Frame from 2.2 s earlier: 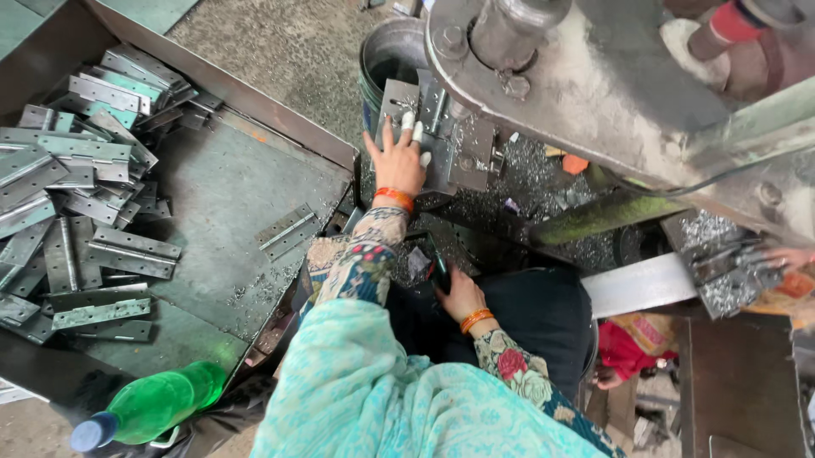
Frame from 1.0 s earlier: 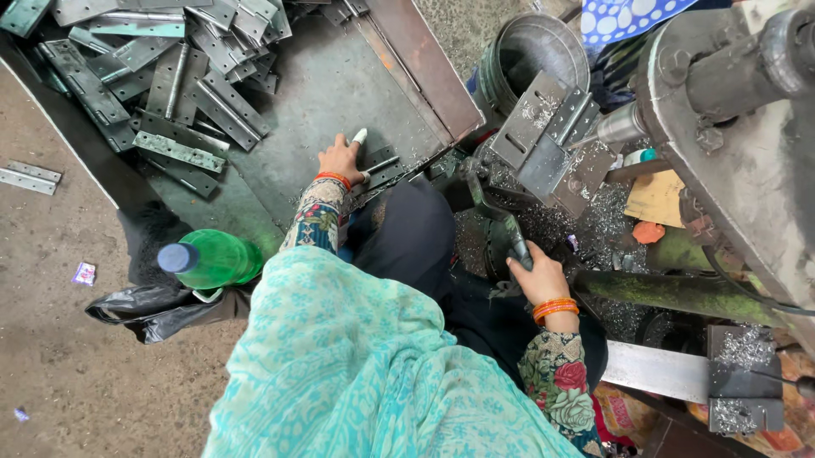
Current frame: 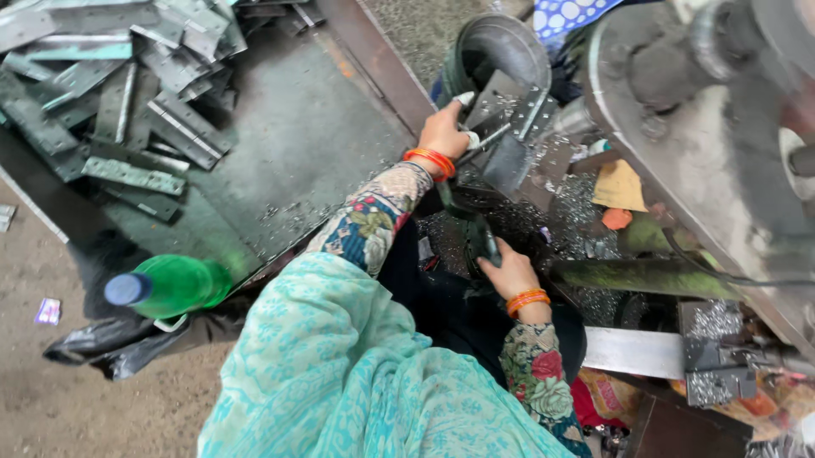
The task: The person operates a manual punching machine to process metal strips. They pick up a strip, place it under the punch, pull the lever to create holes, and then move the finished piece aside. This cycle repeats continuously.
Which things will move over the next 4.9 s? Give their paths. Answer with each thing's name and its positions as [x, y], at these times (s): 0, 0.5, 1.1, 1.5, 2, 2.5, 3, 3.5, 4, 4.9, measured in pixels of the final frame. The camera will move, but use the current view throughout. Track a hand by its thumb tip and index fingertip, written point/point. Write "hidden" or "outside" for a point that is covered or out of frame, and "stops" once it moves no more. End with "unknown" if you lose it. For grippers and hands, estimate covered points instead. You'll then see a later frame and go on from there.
dark metal machine lever: [490, 247] [486, 249] [461, 269] [475, 256] [481, 246] [468, 261] [469, 260] [459, 272] [480, 246] [484, 268]
steel hinge with holes: [535, 112] [535, 112] [536, 100] [540, 90] hidden hidden hidden hidden hidden hidden
steel hinge with holes: [486, 140] [510, 161] [515, 150] [522, 137] [525, 127] [526, 126] [531, 115] [535, 117] [520, 136] [515, 178]
left hand: [471, 136]/[467, 96] [488, 209]/[483, 177] [479, 184]/[480, 175] [494, 165]/[492, 154] [494, 162]/[491, 160] [500, 164]/[500, 145] [496, 154]/[498, 144] [505, 152]/[504, 136] [481, 178]/[477, 168] [480, 159]/[480, 147]
right hand: [481, 260]/[494, 238] [471, 263]/[490, 239] [445, 280]/[468, 261] [465, 273]/[485, 250] [471, 265]/[487, 245] [454, 279]/[476, 253] [457, 276]/[479, 254] [444, 285]/[470, 259] [467, 262]/[486, 239] [516, 219]/[533, 201]

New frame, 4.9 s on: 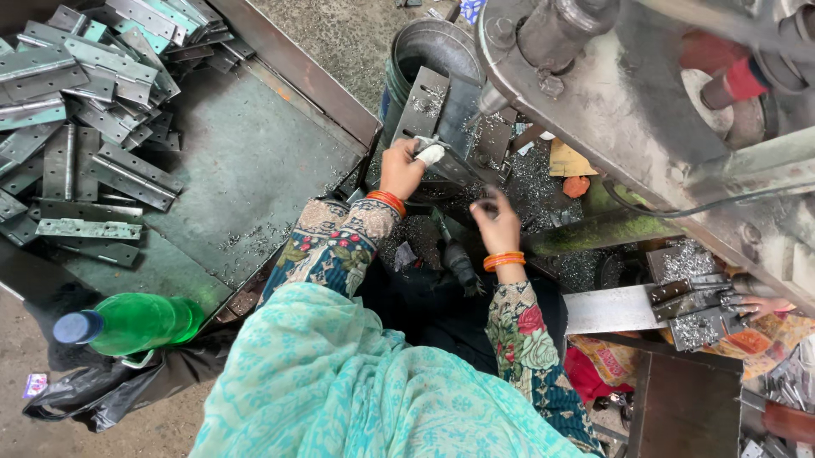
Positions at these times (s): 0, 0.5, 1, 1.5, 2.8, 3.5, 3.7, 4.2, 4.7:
dark metal machine lever: [455, 257] [455, 257] [446, 242] [450, 247] [448, 245] [453, 248] [441, 235] stops
steel hinge with holes: [456, 165] [443, 166] [450, 147] [455, 140] [462, 119] [453, 106] stops
left hand: [429, 157]/[426, 146] [430, 154]/[427, 127] [436, 184]/[435, 170] [445, 173]/[436, 167] [446, 165]/[441, 158] [417, 129]/[407, 106] [293, 147]/[272, 127] [138, 225]/[107, 245] [145, 239]/[128, 244]
right hand: [474, 206]/[488, 187] [456, 201]/[459, 192] [440, 263]/[459, 230] [442, 263]/[458, 237] [439, 261]/[455, 238] [447, 261]/[463, 238] [444, 247]/[456, 226] stops

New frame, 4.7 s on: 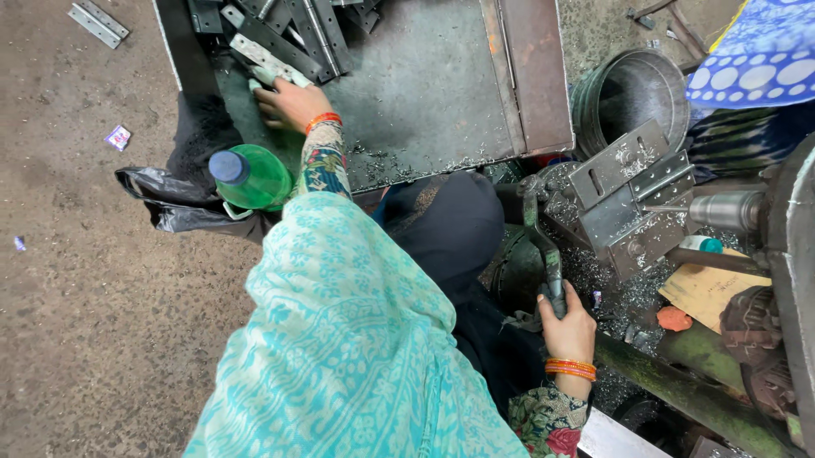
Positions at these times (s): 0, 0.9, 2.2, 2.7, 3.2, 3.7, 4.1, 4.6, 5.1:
dark metal machine lever: [555, 288] [556, 287] [549, 287] [552, 284] [556, 288] [550, 287] [502, 300] [518, 293] [517, 294]
steel hinge with holes: [270, 60] [428, 101] [466, 146] [469, 131] [593, 205] [612, 207] [611, 216] [629, 201] [627, 200]
left hand: [298, 90]/[282, 83] [305, 12]/[267, 1] [437, 144]/[442, 130] [463, 122]/[464, 86] [579, 192]/[586, 155] [570, 228]/[578, 215] [566, 239]/[575, 219] [597, 217]/[594, 205] [589, 214]/[591, 206]
right hand: [543, 296]/[567, 281] [542, 296]/[569, 278] [535, 295]/[560, 279] [534, 293]/[558, 276] [540, 292]/[565, 274] [531, 294]/[562, 277] [484, 299]/[517, 291] [506, 297]/[539, 286] [500, 294]/[531, 283]

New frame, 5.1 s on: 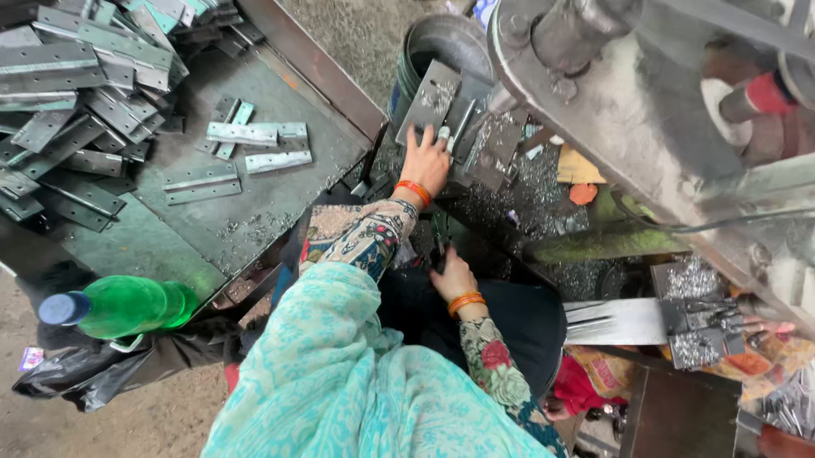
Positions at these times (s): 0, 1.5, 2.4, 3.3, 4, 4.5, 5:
dark metal machine lever: [439, 254] [439, 247] [444, 234] [451, 261] [433, 251] [438, 232] [445, 228]
steel hinge with holes: [461, 127] [472, 102] [460, 148] [470, 156] [474, 132] [472, 133] [479, 111]
left hand: [442, 157]/[441, 150] [452, 137]/[449, 126] [440, 167]/[442, 155] [442, 175]/[443, 150] [427, 173]/[435, 160] [433, 161]/[431, 156] [440, 154]/[443, 146]
right hand: [427, 264]/[447, 239] [427, 260]/[445, 240] [435, 248]/[450, 231] [452, 203]/[456, 180] [423, 271]/[445, 248] [429, 255]/[448, 234] [432, 253]/[451, 231]

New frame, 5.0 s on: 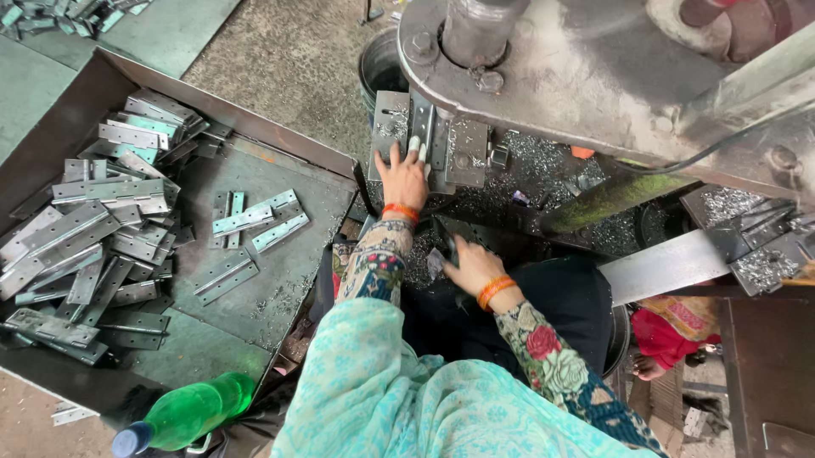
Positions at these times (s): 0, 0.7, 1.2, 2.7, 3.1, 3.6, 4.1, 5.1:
dark metal machine lever: [450, 244] [451, 254] [460, 274] [454, 262] [457, 263] [451, 257] [458, 284] [451, 260]
steel hinge with holes: [225, 276] [225, 276] [225, 276] [326, 187] [440, 181] [431, 175] [429, 171] [424, 146]
left hand: [419, 178]/[420, 169] [422, 174]/[421, 165] [424, 158]/[411, 137] [338, 205]/[310, 170] [430, 197]/[423, 179] [423, 211]/[419, 192] [423, 203]/[423, 190] [425, 178]/[421, 167]
right hand: [446, 272]/[459, 243] [448, 276]/[460, 253] [458, 291]/[470, 261] [451, 281]/[460, 247] [454, 281]/[465, 247] [449, 274]/[461, 242] [449, 295]/[464, 268] [450, 282]/[460, 249]

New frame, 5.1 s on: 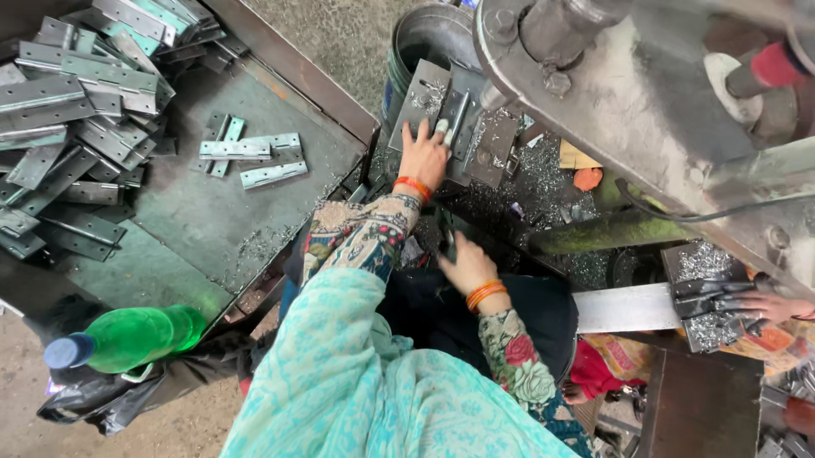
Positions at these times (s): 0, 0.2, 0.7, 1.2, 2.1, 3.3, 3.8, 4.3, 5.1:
dark metal machine lever: [447, 242] [447, 243] [452, 246] [439, 266] [452, 233] [454, 229] [443, 262] stops
steel hinge with holes: [457, 121] [461, 116] [462, 114] [468, 104] [455, 149] [449, 145] [451, 150] [458, 127] [458, 121]
left hand: [446, 154]/[443, 142] [452, 148]/[448, 145] [450, 158]/[444, 145] [456, 141]/[450, 129] [437, 179]/[436, 169] [435, 185]/[434, 174] [435, 178]/[435, 171] [445, 162]/[439, 154] [450, 162]/[444, 153]
right hand: [439, 263]/[457, 234] [441, 264]/[457, 235] [443, 264]/[459, 240] [429, 280]/[448, 260] [444, 250]/[458, 225] [450, 239]/[463, 210] [434, 274]/[453, 247] [431, 280]/[449, 259] [434, 273]/[452, 247]

